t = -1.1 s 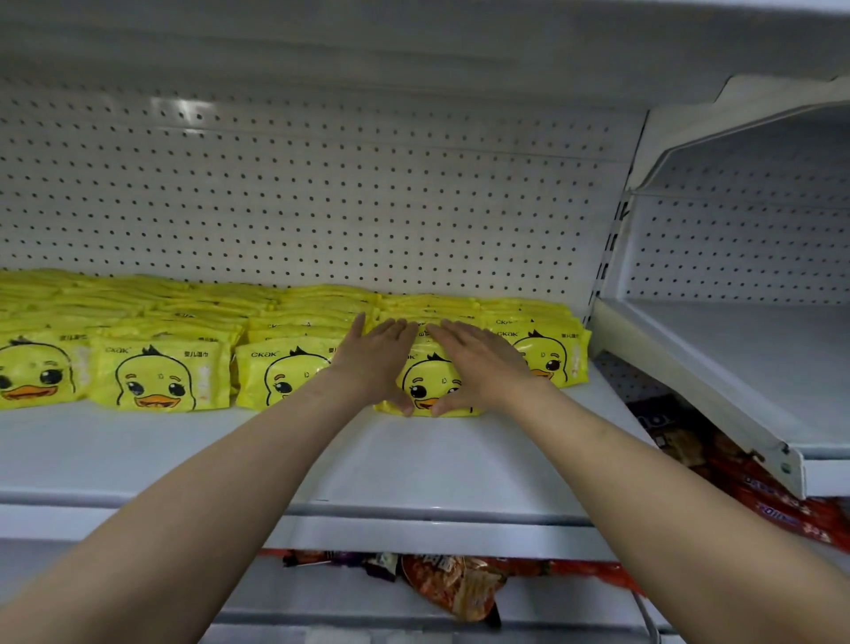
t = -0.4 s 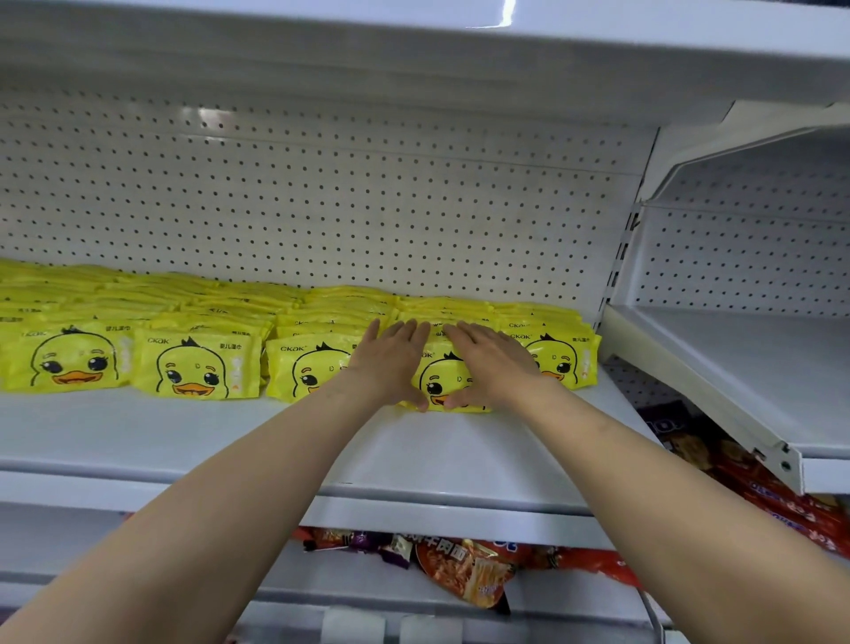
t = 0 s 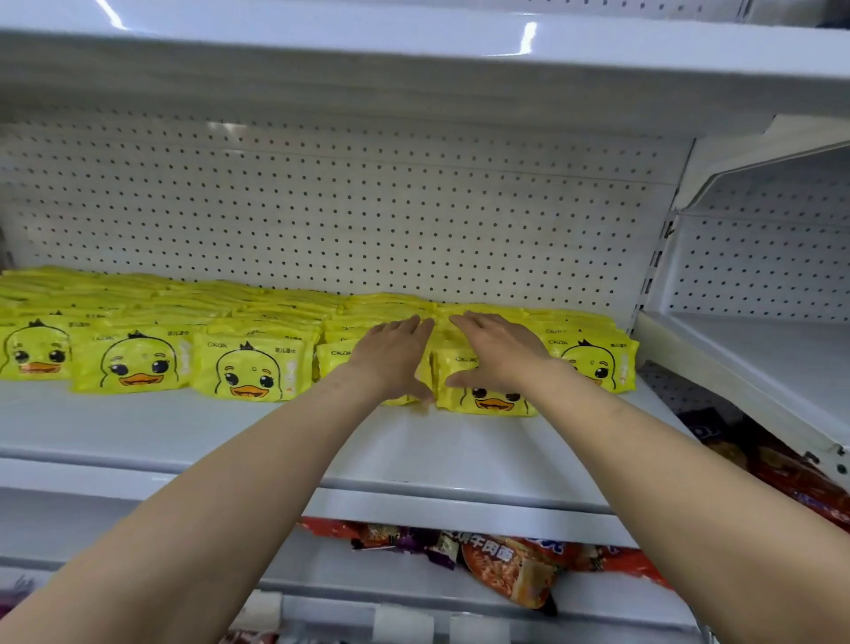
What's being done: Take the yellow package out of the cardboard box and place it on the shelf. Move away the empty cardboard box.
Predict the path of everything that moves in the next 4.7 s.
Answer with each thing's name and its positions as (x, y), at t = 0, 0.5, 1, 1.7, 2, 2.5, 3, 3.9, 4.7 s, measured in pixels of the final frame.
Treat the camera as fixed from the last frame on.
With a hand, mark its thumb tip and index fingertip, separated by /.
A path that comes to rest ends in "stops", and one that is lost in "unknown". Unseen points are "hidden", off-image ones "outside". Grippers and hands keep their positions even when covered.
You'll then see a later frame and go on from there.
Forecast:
left hand: (432, 396)/(430, 312) (267, 381)/(269, 299) (229, 395)/(249, 305) (122, 393)/(141, 300) (119, 391)/(147, 299) (117, 388)/(144, 296) outside unknown
right hand: (447, 380)/(454, 310) (292, 375)/(307, 307) (258, 388)/(280, 310) (150, 377)/(179, 302) (148, 376)/(180, 300) (146, 374)/(180, 303) (29, 350)/(40, 297) outside outside

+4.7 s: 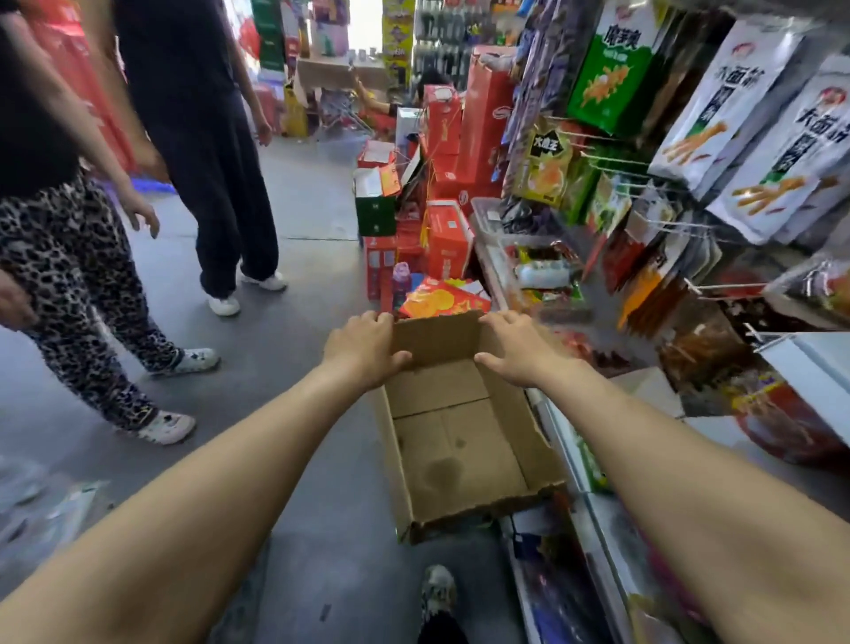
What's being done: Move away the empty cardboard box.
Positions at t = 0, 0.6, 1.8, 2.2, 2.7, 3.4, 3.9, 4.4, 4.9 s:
empty brown cardboard box: (458, 422) (460, 403) (365, 340) (298, 278) (262, 189) (201, 110) (173, 73) (144, 30) (131, 9)
left hand: (412, 350)/(390, 326) (410, 415)/(386, 416) (298, 348)/(288, 346) (236, 282)/(226, 281) (209, 193)/(201, 195) (160, 107)/(152, 111) (135, 68)/(127, 73) (111, 29)/(105, 32) (102, 7)/(96, 10)
right hand: (474, 354)/(482, 318) (512, 390)/(523, 372) (425, 333)/(424, 314) (359, 276)/(361, 261) (312, 187)/(310, 177) (246, 112)/(247, 109) (212, 74)/(212, 73) (183, 33)/(184, 32) (169, 18)/(173, 15)

